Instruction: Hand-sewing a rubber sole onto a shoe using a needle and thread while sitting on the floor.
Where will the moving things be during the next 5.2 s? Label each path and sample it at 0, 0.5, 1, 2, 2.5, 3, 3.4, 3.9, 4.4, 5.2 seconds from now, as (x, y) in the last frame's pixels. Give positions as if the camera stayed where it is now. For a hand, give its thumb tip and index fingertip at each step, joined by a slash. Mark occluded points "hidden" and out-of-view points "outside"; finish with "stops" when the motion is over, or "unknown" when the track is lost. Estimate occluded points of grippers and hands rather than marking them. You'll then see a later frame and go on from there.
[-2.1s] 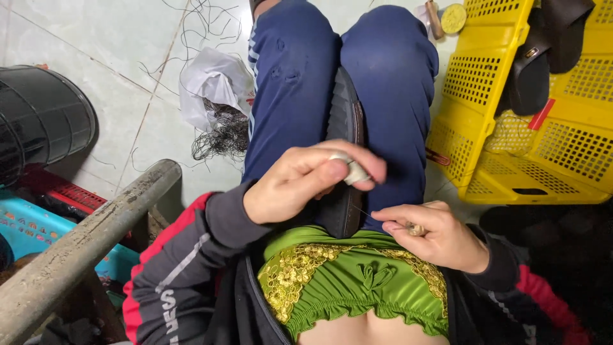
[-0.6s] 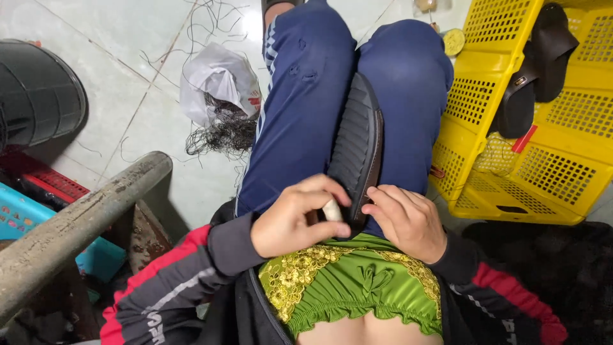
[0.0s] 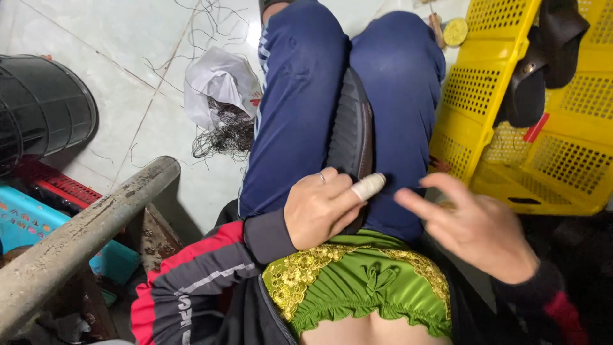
wooden-handled sewing awl: (441, 203) (426, 198) (411, 193) (403, 221) (400, 202) (400, 194) (392, 197) (379, 196) (441, 196) (396, 199)
thin dark sewing thread: (369, 197) (387, 190) (378, 197) (362, 199) (368, 197) (367, 195) (361, 196) (352, 199) (279, 184) (358, 196)
left hand: (358, 202)/(380, 174) (361, 214)/(356, 205) (378, 203)/(375, 198) (346, 202)/(348, 209) (300, 87)/(313, 116) (354, 214)/(352, 143) (357, 219)/(354, 142) (330, 213)/(344, 200) (357, 198)/(378, 175) (353, 211)/(356, 202)
right hand: (438, 210)/(408, 192) (441, 186)/(443, 182) (402, 199)/(395, 187) (385, 222)/(378, 212) (386, 205)/(375, 187) (393, 200)/(371, 179) (383, 198)/(362, 179) (366, 198)/(369, 184) (442, 206)/(408, 184) (390, 202)/(386, 189)

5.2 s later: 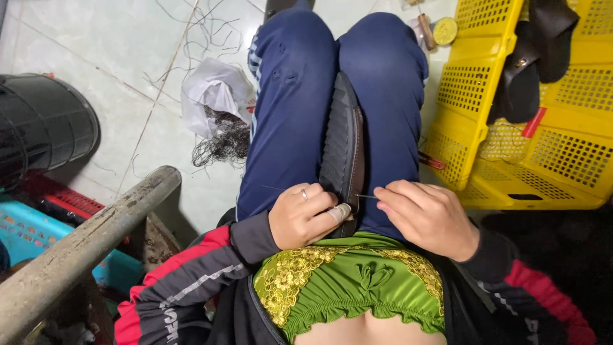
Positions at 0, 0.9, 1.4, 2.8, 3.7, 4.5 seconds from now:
dark sandal with ribbed rubber sole: (343, 153) (346, 137) (346, 137) (342, 147) (363, 142) (296, 118)
wooden-handled sewing awl: (391, 200) (402, 221) (394, 195) (446, 194) (393, 207) (350, 193)
thin dark sewing thread: (352, 198) (357, 202) (301, 166) (272, 185) hidden hidden
left hand: (347, 215)/(349, 205) (345, 163)/(368, 183) (245, 101)/(246, 84) (353, 203)/(369, 169) (366, 220)/(363, 207) (291, 162)/(278, 145)
right hand: (384, 204)/(380, 191) (382, 220)/(375, 214) (386, 196)/(360, 181) (442, 195)/(411, 172) (373, 206)/(367, 199) (344, 201)/(345, 191)

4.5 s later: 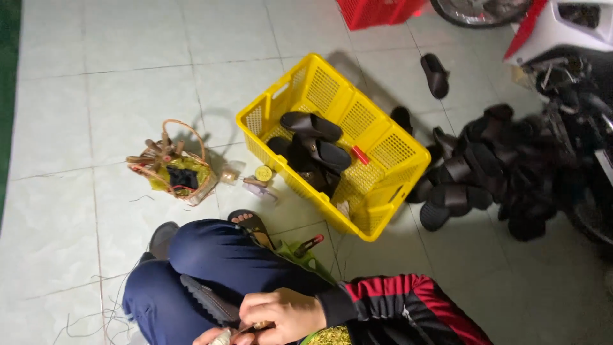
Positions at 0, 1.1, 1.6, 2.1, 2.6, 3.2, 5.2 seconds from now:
dark sandal with ribbed rubber sole: (213, 303) (211, 311) (228, 315) (228, 315) (228, 315) (235, 308) (222, 307)
wooden-handled sewing awl: (259, 326) (267, 334) (341, 188) (305, 303) (293, 293) (283, 289) (291, 288)
thin dark sewing thread: hidden hidden hidden (272, 316) (207, 322) outside outside
left hand: (246, 333)/(225, 331) outside outside/(224, 340) (205, 340)/(232, 330) (139, 310)/(157, 320) (266, 337)/(218, 300) (255, 329)/(258, 328)
right hand: (260, 336)/(253, 329) (268, 342)/outside (344, 155)/(340, 129) (291, 311)/(284, 312) (290, 302)/(271, 294) (287, 296)/(255, 303) (290, 293)/(277, 294)

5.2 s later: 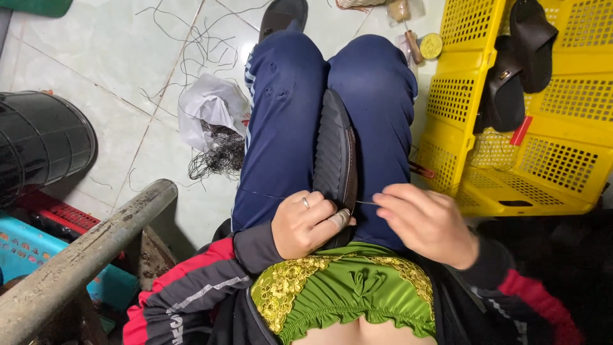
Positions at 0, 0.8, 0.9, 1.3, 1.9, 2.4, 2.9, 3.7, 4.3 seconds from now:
dark sandal with ribbed rubber sole: (335, 165) (334, 170) (334, 170) (334, 170) (334, 170) (336, 173) (337, 165) (337, 161) (343, 179)
wooden-handled sewing awl: (395, 206) (405, 231) (407, 221) (391, 219) (386, 192) (374, 196) (383, 193) (542, 200) (398, 215)
thin dark sewing thread: (266, 196) (364, 217) (373, 213) (348, 190) (325, 185) (327, 186) (329, 187) (392, 185) (354, 194)
left hand: (353, 214)/(350, 213) (341, 208)/(352, 215) (349, 204)/(365, 215) (319, 124)/(335, 150) (304, 164)/(304, 123) (340, 212)/(329, 165) (334, 206)/(330, 181) (341, 218)/(347, 198) (336, 132)/(358, 160)
right hand: (388, 208)/(378, 197) (384, 227)/(376, 224) (380, 225)/(375, 205) (370, 211)/(360, 206) (379, 195)/(352, 181) (360, 198)/(353, 183) (369, 196)/(354, 183) (535, 205)/(540, 183) (378, 218)/(370, 213)

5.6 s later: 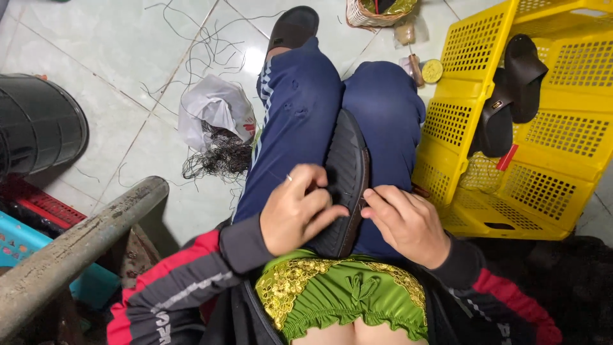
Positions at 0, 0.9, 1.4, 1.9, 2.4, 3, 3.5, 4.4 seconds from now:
wooden-handled sewing awl: (381, 203) (408, 208) (410, 207) (399, 214) (402, 201) (385, 197) (389, 198) (371, 199)
thin dark sewing thread: hidden (372, 212) (366, 202) (367, 187) (345, 183) hidden hidden (336, 192)
left hand: (349, 219)/(329, 203) (366, 215)/(369, 211) (352, 215)/(340, 181) (369, 116)/(378, 143) (330, 180)/(337, 128) (355, 208)/(348, 162) (345, 213)/(334, 159) (326, 201)/(335, 186)
right hand: (370, 205)/(363, 187) (392, 218)/(377, 204) (401, 213)/(399, 174) (384, 211)/(377, 212) (392, 208)/(373, 190) (379, 196)/(359, 181) (376, 204)/(360, 182) (359, 202)/(357, 183)

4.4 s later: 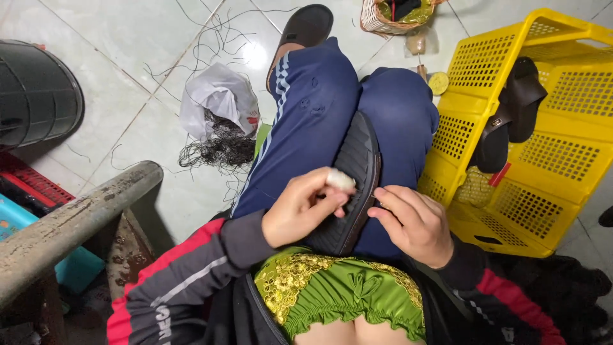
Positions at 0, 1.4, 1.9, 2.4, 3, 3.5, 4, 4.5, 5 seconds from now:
dark sandal with ribbed rubber sole: (357, 186) (374, 177) (403, 194) (403, 194) (375, 189) (366, 184) (375, 173) (375, 182) (393, 188)
wooden-handled sewing awl: (387, 204) (538, 206) (422, 229) (421, 207) (391, 202) (397, 203) (421, 221) (496, 209) (421, 219)
thin dark sewing thread: (351, 195) (408, 201) (387, 206) (346, 169) (311, 147) (358, 185) (386, 218) (395, 201) (395, 191)
left hand: (341, 203)/(352, 188) (370, 213)/(368, 199) (393, 166)/(401, 188) (328, 114)/(324, 107) (376, 212)/(375, 163) (356, 197)/(354, 172) (382, 212)/(391, 201) (375, 213)/(372, 182) (407, 138)/(398, 169)
right hand: (373, 206)/(375, 187) (541, 205)/(527, 176) (404, 224)/(396, 222) (413, 208)/(388, 192) (382, 201)/(377, 185) (382, 203)/(383, 188) (411, 228)/(393, 212) (482, 210)/(487, 173) (406, 209)/(397, 206)

